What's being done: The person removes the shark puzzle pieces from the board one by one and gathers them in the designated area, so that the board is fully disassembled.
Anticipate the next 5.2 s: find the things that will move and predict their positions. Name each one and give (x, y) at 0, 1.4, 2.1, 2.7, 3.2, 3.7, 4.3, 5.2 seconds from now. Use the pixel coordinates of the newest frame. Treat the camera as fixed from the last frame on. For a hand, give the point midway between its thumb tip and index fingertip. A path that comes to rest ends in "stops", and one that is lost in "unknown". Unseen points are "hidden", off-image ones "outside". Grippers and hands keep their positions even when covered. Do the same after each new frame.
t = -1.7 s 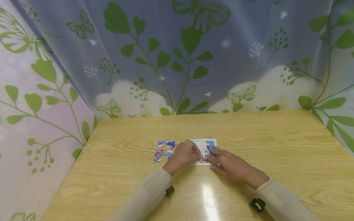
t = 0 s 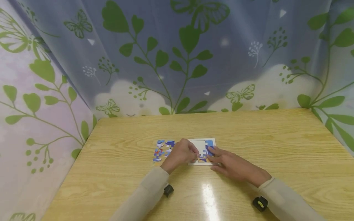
yellow and blue puzzle edge piece: (201, 158) (184, 159) (169, 163) stops
left hand: (197, 154) (180, 154) (166, 158) (166, 158) (176, 153) (196, 147) (205, 145) (205, 143)

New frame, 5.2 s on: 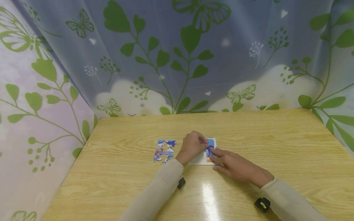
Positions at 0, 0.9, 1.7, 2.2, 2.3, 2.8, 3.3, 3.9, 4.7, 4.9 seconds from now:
light blue puzzle corner piece: (211, 142) (189, 143) (181, 145) (182, 146) (183, 146) hidden hidden hidden hidden hidden
left hand: (206, 143) (187, 143) (178, 145) (180, 145) (182, 145) (196, 148) (203, 149) (203, 149) (202, 147) (197, 147)

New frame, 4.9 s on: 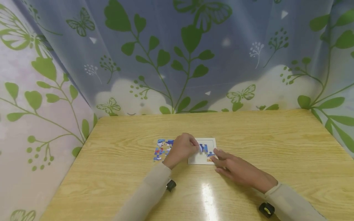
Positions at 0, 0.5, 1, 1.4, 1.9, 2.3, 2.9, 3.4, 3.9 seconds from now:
dark blue shark puzzle piece: (203, 149) (188, 151) (181, 153) stops
left hand: (197, 146) (183, 149) (177, 151) (177, 151) (180, 151) (194, 152) (206, 153) stops

